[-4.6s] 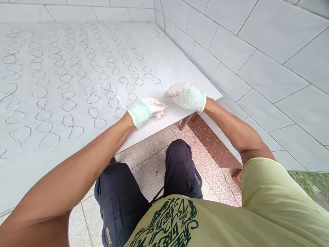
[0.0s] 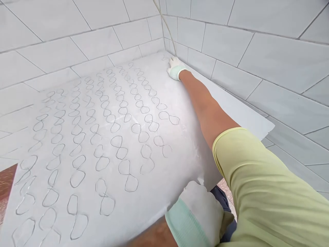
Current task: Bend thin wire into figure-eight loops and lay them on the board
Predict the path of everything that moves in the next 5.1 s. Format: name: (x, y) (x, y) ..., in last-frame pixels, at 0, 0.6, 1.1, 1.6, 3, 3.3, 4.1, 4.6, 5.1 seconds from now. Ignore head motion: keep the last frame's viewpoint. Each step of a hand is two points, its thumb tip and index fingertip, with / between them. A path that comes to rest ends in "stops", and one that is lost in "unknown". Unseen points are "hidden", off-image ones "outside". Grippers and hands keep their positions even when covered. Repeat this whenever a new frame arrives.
thin wire figure-eight loop: (169, 61) (184, 79) (211, 112) (210, 112) (198, 112) (184, 128) (180, 129) (188, 139) (185, 141)
right hand: (168, 69)/(169, 63) (182, 87)/(183, 87) (219, 135)/(214, 121) (218, 129)/(213, 118) (211, 125)/(203, 127) (197, 142)/(192, 146) (191, 125)/(195, 139) (185, 137)/(196, 147) (190, 139)/(189, 149)

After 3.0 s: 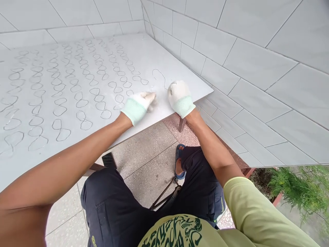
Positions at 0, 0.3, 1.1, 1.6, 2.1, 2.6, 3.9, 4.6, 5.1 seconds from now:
thin wire figure-eight loop: (160, 78) (144, 80) (142, 83) (145, 86) (144, 89) (148, 93) (145, 90) (144, 91) (147, 94)
left hand: (155, 94)/(156, 101) (150, 89)/(152, 96) unknown
right hand: (169, 88)/(167, 92) (155, 95)/(154, 101) (151, 81)/(154, 93) (147, 91)/(153, 96) (151, 93)/(150, 100) (151, 93)/(152, 98) unknown

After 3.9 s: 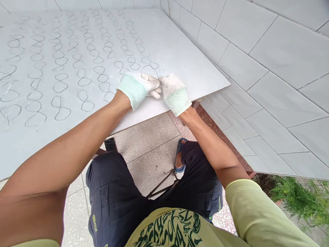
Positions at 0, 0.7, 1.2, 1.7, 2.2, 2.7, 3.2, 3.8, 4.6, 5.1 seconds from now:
thin wire figure-eight loop: (153, 74) (152, 75) (156, 78) (163, 91) (161, 90) (162, 90) (162, 90) (163, 90) (162, 89) (161, 82)
left hand: (159, 86)/(161, 89) (161, 78)/(157, 85) (166, 75)/(156, 85) (170, 92)/(159, 96) (164, 95)/(156, 99) (162, 97)/(162, 102) (163, 96)/(162, 99) unknown

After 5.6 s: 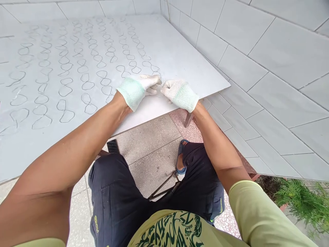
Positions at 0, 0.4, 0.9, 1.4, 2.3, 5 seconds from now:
left hand: (163, 77)/(158, 83) (166, 79)/(157, 85) (165, 63)/(155, 84) (94, 17)/(115, 39) (128, 39)/(133, 59) (141, 128)/(149, 134)
right hand: (159, 87)/(167, 95) (148, 83)/(156, 94) (148, 81)/(158, 93) (164, 82)/(165, 88) (162, 91)/(157, 86) (177, 63)/(179, 59)

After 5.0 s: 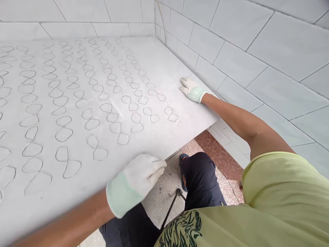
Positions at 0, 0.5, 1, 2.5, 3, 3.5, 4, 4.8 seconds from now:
thin wire piece: (188, 78) (203, 106) (193, 115) (145, 152) (126, 154) (139, 150) (130, 181) (134, 155)
left hand: (160, 166)/(166, 168) (158, 153)/(154, 160) (180, 129)/(175, 115) (140, 153)/(146, 154) (111, 153)/(123, 171) unknown
right hand: (178, 87)/(178, 81) (191, 123)/(187, 112) (188, 129)/(185, 131) (126, 146)/(147, 160) (120, 152)/(127, 158) (135, 138)/(147, 152) (116, 181)/(145, 180) (123, 157)/(133, 166)

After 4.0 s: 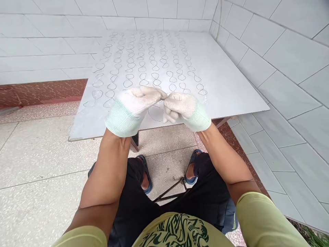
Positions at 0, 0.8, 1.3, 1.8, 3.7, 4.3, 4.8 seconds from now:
thin wire piece: (158, 108) (164, 97) (160, 101) (160, 102) (166, 100) (163, 104) (164, 103)
left hand: (162, 96)/(162, 100) (167, 100)/(163, 107) (161, 113)/(153, 115) (170, 113)/(153, 118) (159, 107)/(163, 110) (156, 102)/(160, 103) (157, 98)/(149, 108)
right hand: (152, 100)/(168, 112) (158, 96)/(161, 105) (157, 101)/(161, 105) (157, 101)/(162, 107) (163, 92)/(171, 105) (166, 100)/(174, 109) (167, 97)/(175, 108)

